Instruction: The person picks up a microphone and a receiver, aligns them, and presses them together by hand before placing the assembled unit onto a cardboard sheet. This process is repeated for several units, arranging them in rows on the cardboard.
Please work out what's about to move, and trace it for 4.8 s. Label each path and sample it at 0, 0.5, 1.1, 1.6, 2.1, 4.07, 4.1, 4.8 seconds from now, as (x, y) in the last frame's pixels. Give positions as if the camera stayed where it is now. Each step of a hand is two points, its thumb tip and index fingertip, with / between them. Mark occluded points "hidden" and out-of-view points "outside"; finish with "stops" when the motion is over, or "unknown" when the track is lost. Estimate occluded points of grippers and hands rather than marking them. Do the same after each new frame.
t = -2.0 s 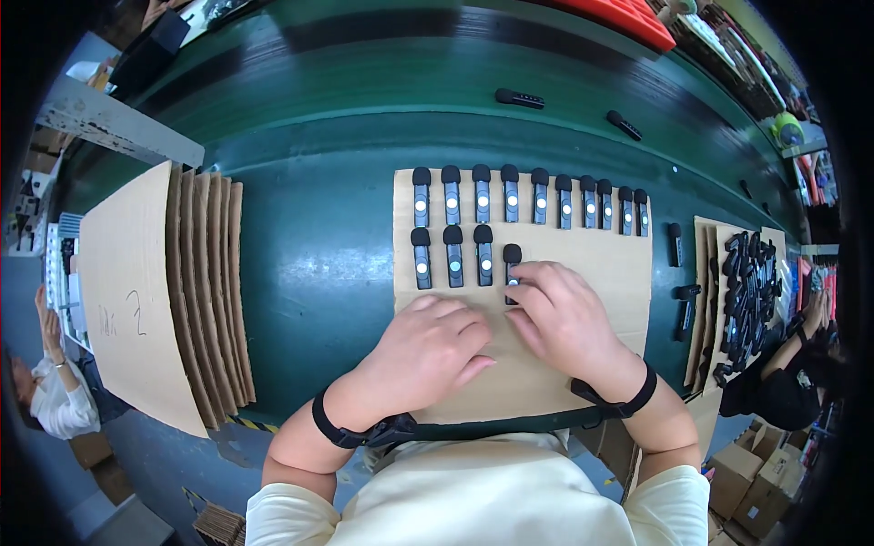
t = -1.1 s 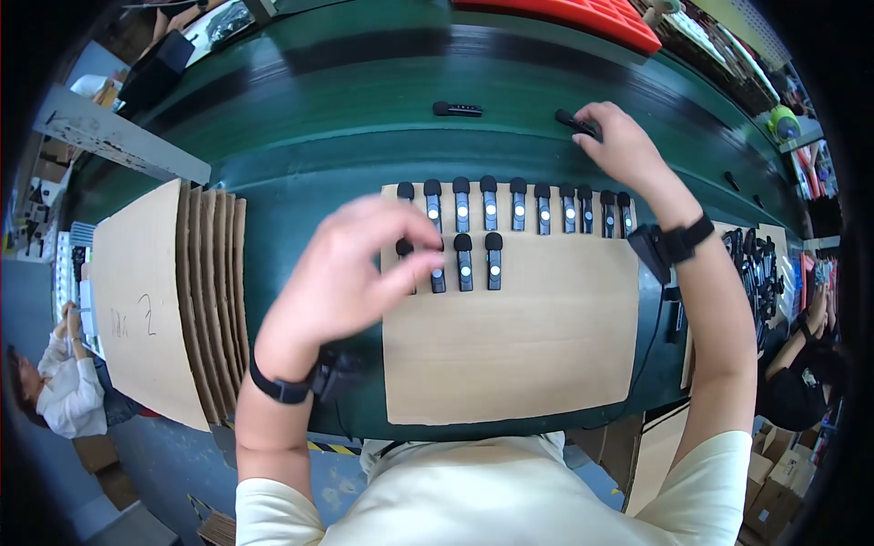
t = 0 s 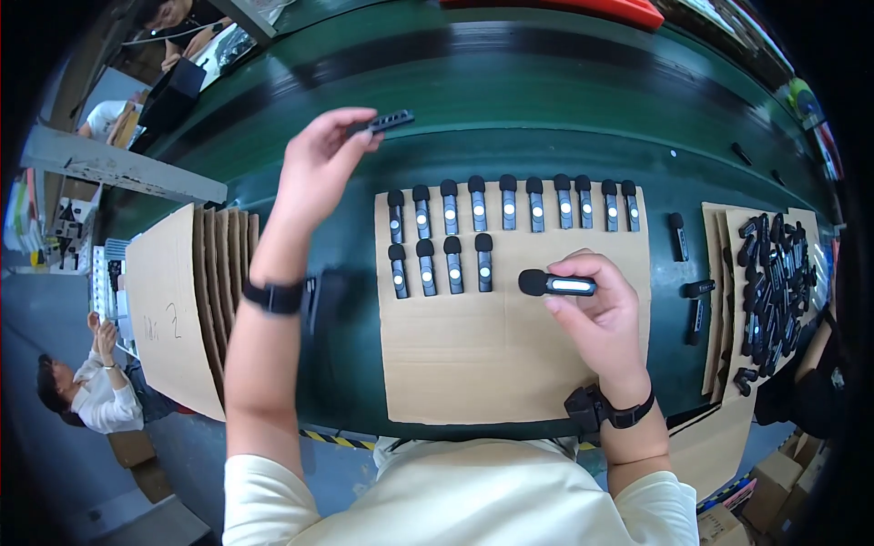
black clip-on microphone: (557, 284) (553, 310) (544, 323) (544, 322) (546, 322) (512, 263) stops
black clip-on microphone: (381, 124) (457, 314) (463, 330) (463, 332) (471, 334) (510, 354) (510, 354) (555, 283)
left hand: (365, 137)/(369, 116) (455, 329)/(443, 298) (466, 339)/(454, 318) (466, 344)/(454, 322) (472, 344)/(475, 322) (507, 364)/(512, 347) (508, 363)/(512, 347) (516, 357)/(512, 328)
right hand: (546, 303)/(553, 269) (537, 327)/(545, 299) (536, 344)/(545, 316) (534, 343)/(541, 315) (544, 338)/(558, 316) (530, 301)/(525, 280) (530, 299)/(526, 278) (567, 314)/(564, 289)

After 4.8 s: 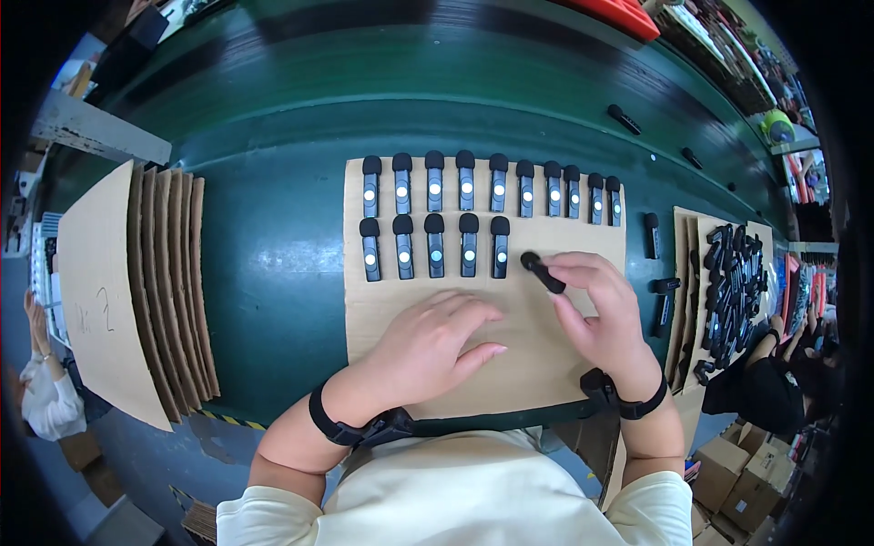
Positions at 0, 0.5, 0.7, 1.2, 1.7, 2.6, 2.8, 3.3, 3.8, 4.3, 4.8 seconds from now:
black clip-on microphone: (542, 272) (527, 256) (528, 246) stops
black clip-on microphone: (624, 119) (624, 119) (624, 119) (587, 104) (540, 112) (512, 324) (512, 327) (509, 330) (532, 303) (549, 266) (549, 248)
left hand: (497, 347)/(493, 316) (493, 352)/(490, 324) (494, 353)/(491, 325) (492, 352)/(491, 324) (490, 351)/(492, 323) (477, 339)/(478, 307) (479, 340)/(483, 312) (478, 337)/(482, 310) (489, 337)/(486, 309) (482, 354)/(481, 329) (477, 357)/(477, 330)
right hand: (550, 304)/(552, 278) (539, 291)/(535, 271) (541, 279)/(537, 260) (595, 124)/(597, 102) (565, 133)/(555, 116) (495, 339)/(505, 304) (492, 338)/(507, 311) (500, 346)/(511, 323) (529, 321)/(535, 298) (556, 305)/(553, 287) (562, 276)/(561, 251)

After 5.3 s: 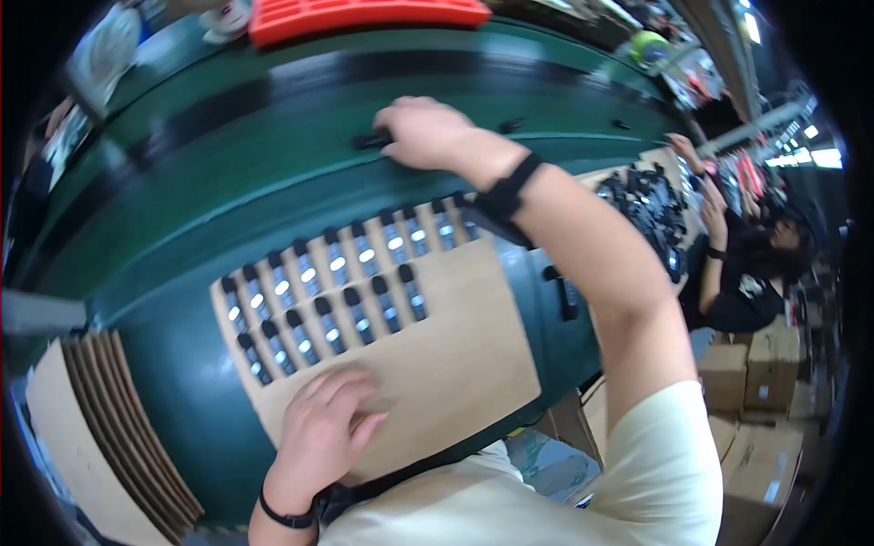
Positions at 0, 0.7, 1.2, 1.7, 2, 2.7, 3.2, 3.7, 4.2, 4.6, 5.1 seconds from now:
black clip-on microphone: (376, 139) (365, 394) (332, 381) (332, 389) (301, 395) (303, 395) (308, 408) (314, 413) (313, 418) (314, 416) (342, 419)
black clip-on microphone: (512, 126) (512, 126) (471, 131) (455, 245) (445, 332) (423, 343) (406, 358) (405, 370) (404, 372) (397, 377) (381, 400)
left hand: (382, 420)/(374, 396) (330, 401)/(315, 384) (316, 393)/(302, 378) (304, 391)/(290, 376) (284, 396)/(264, 379) (293, 400)/(269, 380) (339, 402)/(321, 380) (351, 408)/(332, 387) (349, 408)/(332, 385) (353, 404)/(340, 383) (372, 414)/(366, 392)
right hand: (392, 150)/(387, 128) (379, 381)/(376, 371) (475, 129)/(476, 117) (403, 263)/(383, 237) (392, 348)/(380, 321) (388, 357)/(381, 329) (412, 367)/(407, 341) (410, 375)/(404, 351) (410, 379)/(405, 355) (416, 379)/(415, 347) (400, 390)/(378, 370)

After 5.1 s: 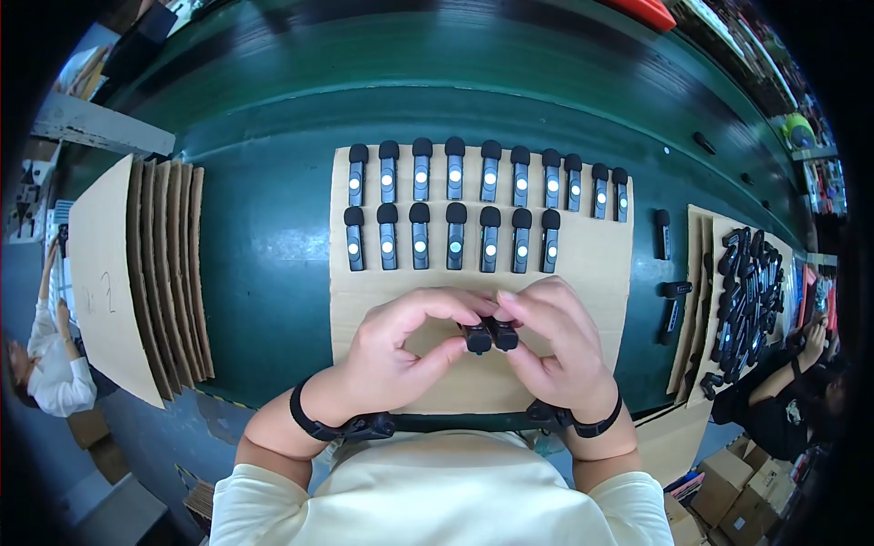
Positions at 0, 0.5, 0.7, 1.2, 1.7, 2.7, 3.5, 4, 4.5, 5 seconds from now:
black clip-on microphone: (474, 333) (477, 329) (481, 332) (484, 334) (484, 334) (596, 255) stops
black clip-on microphone: (501, 332) (505, 325) (540, 300) (573, 262) (575, 244) stops
black clip-on microphone: (703, 142) (703, 142) (703, 142) (703, 142) (703, 142) (703, 142) (615, 105) (535, 205) (496, 321) (485, 334)
left hand: (461, 345)/(473, 318) (465, 339)/(476, 317) (472, 343)/(486, 322) (475, 348)/(489, 325) (475, 346)/(488, 325) (484, 362)/(490, 329) (480, 361)/(491, 329) (466, 349)/(472, 309) (459, 348)/(464, 301) (470, 348)/(476, 313)
right hand: (500, 332)/(498, 301) (503, 335)/(506, 311) (544, 314)/(551, 288) (579, 302)/(580, 287) (557, 311)/(559, 285) (598, 293)/(603, 278) (628, 115)/(629, 98) (564, 219)/(555, 184) (486, 346)/(490, 312) (486, 346)/(501, 315)

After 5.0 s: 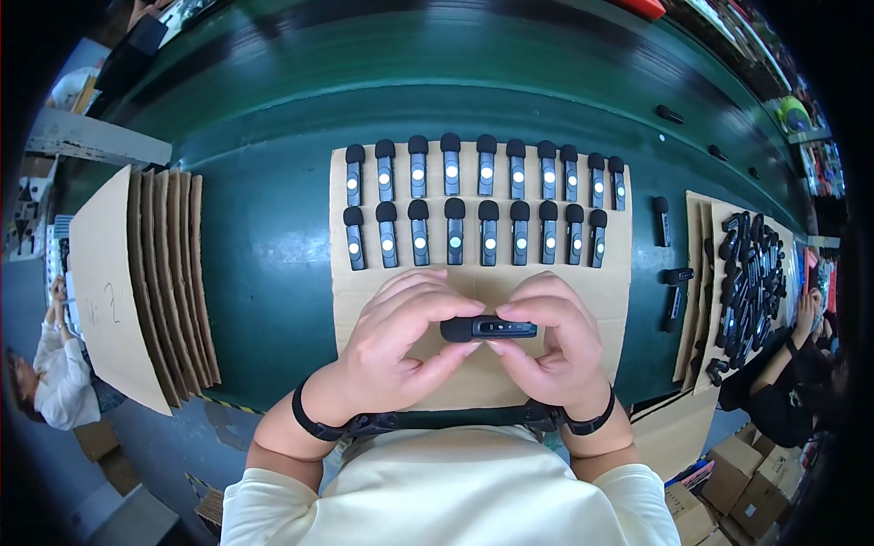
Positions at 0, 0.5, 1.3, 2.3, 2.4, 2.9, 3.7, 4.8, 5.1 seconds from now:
black clip-on microphone: (489, 329) (483, 335) (487, 348) (455, 322) (448, 320) (421, 297) (589, 313) (618, 236) (618, 236)
black clip-on microphone: (717, 153) (717, 153) (717, 153) (717, 153) (717, 153) (717, 153) (717, 153) (605, 100) (594, 91)
left hand: (473, 342)/(478, 307) (473, 347)/(476, 315) (457, 347)/(452, 321) (404, 321)/(401, 296) (403, 320)/(401, 294) (401, 299)/(394, 262) (471, 332)/(481, 294) (442, 208)/(444, 189) (422, 52)/(413, 51)
right hand: (489, 339)/(502, 307) (487, 341)/(501, 319) (463, 355)/(469, 334) (472, 344)/(479, 319) (468, 342)/(475, 318) (437, 320)/(444, 299) (577, 331)/(594, 308) (614, 116)/(618, 101) (592, 103)/(594, 91)

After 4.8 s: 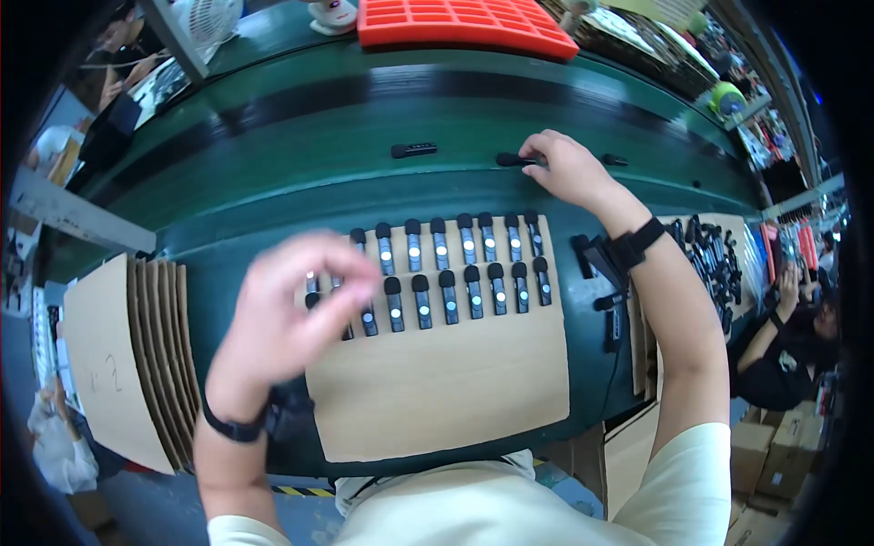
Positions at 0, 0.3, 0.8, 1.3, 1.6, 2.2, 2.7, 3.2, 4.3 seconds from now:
black clip-on microphone: (414, 149) (414, 149) (377, 149) (386, 347) (387, 422) (375, 408) (378, 399) (380, 397) (334, 391)
black clip-on microphone: (518, 160) (507, 154) (537, 304) (510, 359) (475, 410) (446, 385) (445, 377) (433, 380) (353, 388)
left hand: (369, 289)/(369, 275) (352, 154)/(346, 152) (363, 160)/(361, 148) (377, 357)/(376, 322) (386, 431)/(376, 405) (382, 420)/(366, 393) (385, 415)/(373, 387) (386, 405)/(379, 388) (341, 425)/(340, 413)
right hand: (529, 171)/(531, 157) (508, 165)/(509, 152) (532, 328)/(536, 305) (498, 370)/(505, 342) (465, 416)/(469, 387) (446, 400)/(446, 375) (445, 396)/(444, 367) (451, 389)/(445, 365) (390, 408)/(362, 398)

